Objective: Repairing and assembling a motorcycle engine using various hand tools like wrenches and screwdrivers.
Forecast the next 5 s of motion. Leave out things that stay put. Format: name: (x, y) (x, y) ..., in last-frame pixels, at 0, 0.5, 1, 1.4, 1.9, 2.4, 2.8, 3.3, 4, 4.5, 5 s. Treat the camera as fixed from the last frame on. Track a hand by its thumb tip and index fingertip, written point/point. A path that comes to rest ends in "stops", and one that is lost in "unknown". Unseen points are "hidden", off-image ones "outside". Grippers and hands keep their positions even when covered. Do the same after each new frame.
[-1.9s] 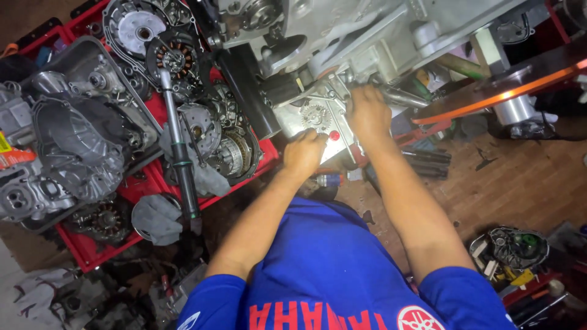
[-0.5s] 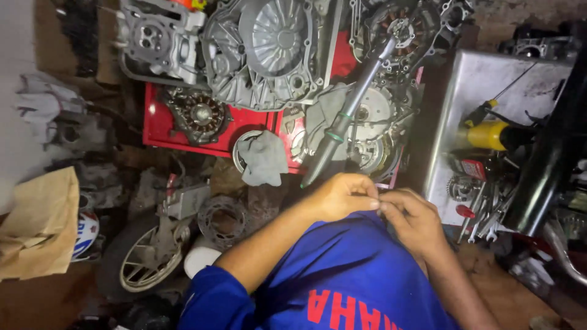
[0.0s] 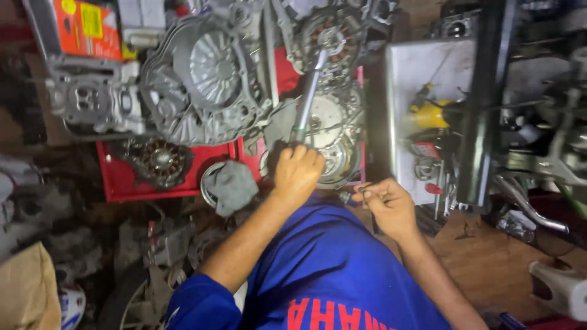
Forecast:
long steel bolt: hidden (349, 199) (360, 240) (377, 247) (385, 263) (394, 255) (392, 245) (363, 197) (291, 163) (287, 172) (323, 178)
left hand: (319, 161)/(317, 165) (340, 211)/(336, 205) (335, 267)/(334, 262) (336, 270)/(334, 261) (344, 283)/(342, 274) (348, 279)/(346, 272) (357, 267)/(356, 258) (335, 217)/(334, 208) (294, 210)/(285, 199) (275, 203)/(272, 192) (288, 194)/(294, 188)
right hand: (363, 194)/(364, 191) (388, 196)/(391, 198) (396, 209)/(406, 213) (420, 235)/(428, 240) (430, 246)/(431, 245) (449, 242)/(440, 240) (417, 249)/(414, 247) (339, 236)/(335, 209) (290, 212)/(281, 205) (281, 215)/(278, 200) (421, 170)/(423, 175)

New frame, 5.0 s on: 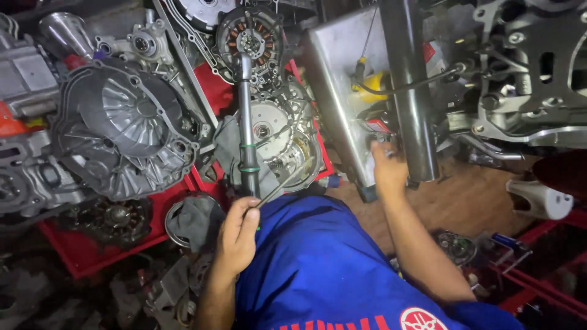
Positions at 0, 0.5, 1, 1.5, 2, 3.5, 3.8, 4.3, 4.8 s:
long steel bolt: (283, 184) (311, 197) (334, 209) (341, 210) (338, 213) stops
small dark bottle with red nozzle: (378, 129) (383, 161) (398, 211) stops
left hand: (251, 213)/(257, 203) (277, 220)/(285, 211) (309, 225)/(315, 239) (313, 227)/(318, 239) (311, 227)/(316, 240) (312, 230)/(315, 238) (313, 230)/(315, 235) stops
right hand: (377, 142)/(381, 147) (371, 161)/(385, 147) (391, 226)/(409, 209) (390, 227)/(414, 216) stops

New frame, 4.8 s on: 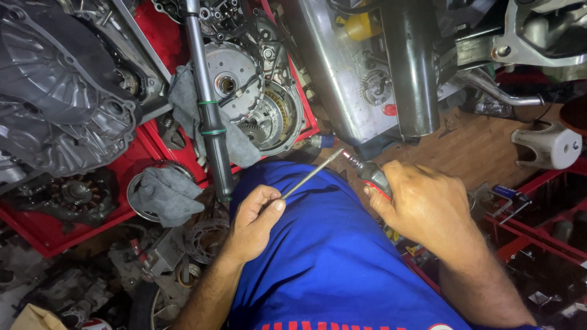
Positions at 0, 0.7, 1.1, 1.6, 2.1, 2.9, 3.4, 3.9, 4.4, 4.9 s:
long steel bolt: (306, 178) (305, 178) (305, 177) (303, 177) (293, 166) outside hidden hidden outside outside
small dark bottle with red nozzle: (373, 176) (375, 172) (372, 172) (370, 172) (366, 147) hidden hidden hidden hidden hidden
left hand: (281, 202)/(282, 201) (282, 202)/(279, 198) (282, 199)/(279, 196) (283, 200)/(278, 195) (273, 189)/(271, 184) outside unknown
right hand: (363, 193)/(390, 178) (366, 188)/(391, 174) (363, 187)/(390, 174) (361, 187)/(387, 173) (358, 161)/(372, 138) (351, 103)/(365, 94) (348, 92)/(366, 79) (342, 96)/(361, 82) (339, 111)/(367, 80) (354, 131)/(383, 107)

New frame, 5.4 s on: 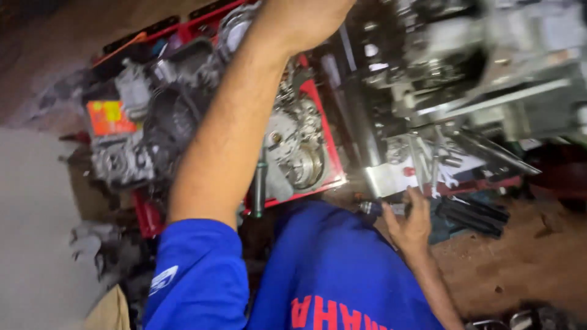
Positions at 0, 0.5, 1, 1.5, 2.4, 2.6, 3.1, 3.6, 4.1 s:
grey rag: hidden (223, 201) (233, 200) (270, 198) (240, 195) (233, 206) stops
ratchet wrench: hidden hidden hidden hidden (439, 155) (440, 155) (440, 155) (441, 235) (415, 246)
chrome deep socket: hidden hidden hidden hidden hidden hidden hidden (412, 186) (394, 202)
right hand: (383, 205)/(409, 187) (373, 204)/(388, 178) (241, 193)/(230, 180) (277, 209)/(267, 191) (430, 180)/(433, 191) (432, 167)/(443, 166) (445, 164)/(440, 153) (453, 247)/(426, 232) (396, 245)/(415, 248)

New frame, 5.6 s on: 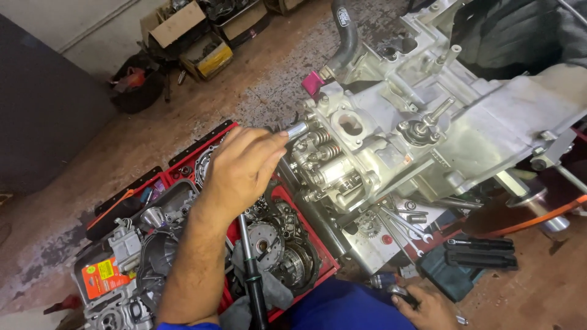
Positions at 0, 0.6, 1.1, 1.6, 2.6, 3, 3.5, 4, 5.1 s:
chrome deep socket: (294, 131) (287, 135) (289, 136) (283, 134) (286, 130) stops
left hand: (284, 151)/(284, 137) (269, 144)/(268, 156) (269, 150)/(267, 151) (278, 152)/(259, 126) (278, 147)/(268, 124) (275, 142)/(268, 140) (261, 142)/(268, 155) (279, 154)/(269, 136) (280, 142)/(264, 151)
right hand: (396, 298)/(409, 302) (393, 299)/(400, 293) (392, 300)/(398, 290) (390, 302)/(395, 296) (389, 303)/(398, 302) (389, 302)/(402, 304) (388, 300)/(395, 298) (388, 300)/(397, 301) (388, 303)/(402, 305)

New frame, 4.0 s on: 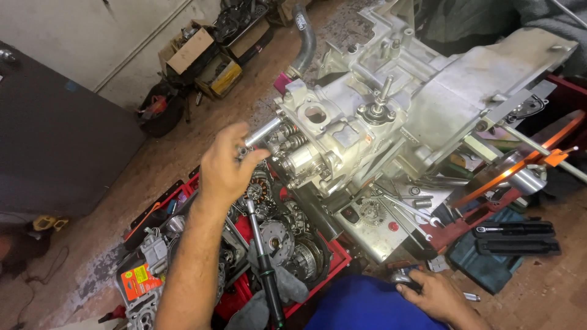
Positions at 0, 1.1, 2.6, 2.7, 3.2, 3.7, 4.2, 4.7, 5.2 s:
ratchet wrench: (427, 287) (426, 288) (425, 290) (425, 289) (423, 287) (422, 286) (421, 286) (410, 282) (290, 227)
left hand: (262, 150)/(254, 136) (262, 139)/(248, 149) (262, 148)/(249, 123) (251, 140)/(255, 138) (266, 150)/(253, 129) (261, 142)/(253, 134) (247, 138)/(259, 153) (259, 144)/(252, 133) (226, 161)/(237, 141)
right hand: (399, 287)/(410, 287) (400, 290)/(416, 292) (398, 290)/(410, 290) (398, 290)/(412, 291) (396, 289)/(409, 290) (396, 289)/(408, 288) (395, 288)/(408, 287) (386, 284)/(395, 285) (273, 226)/(292, 238)

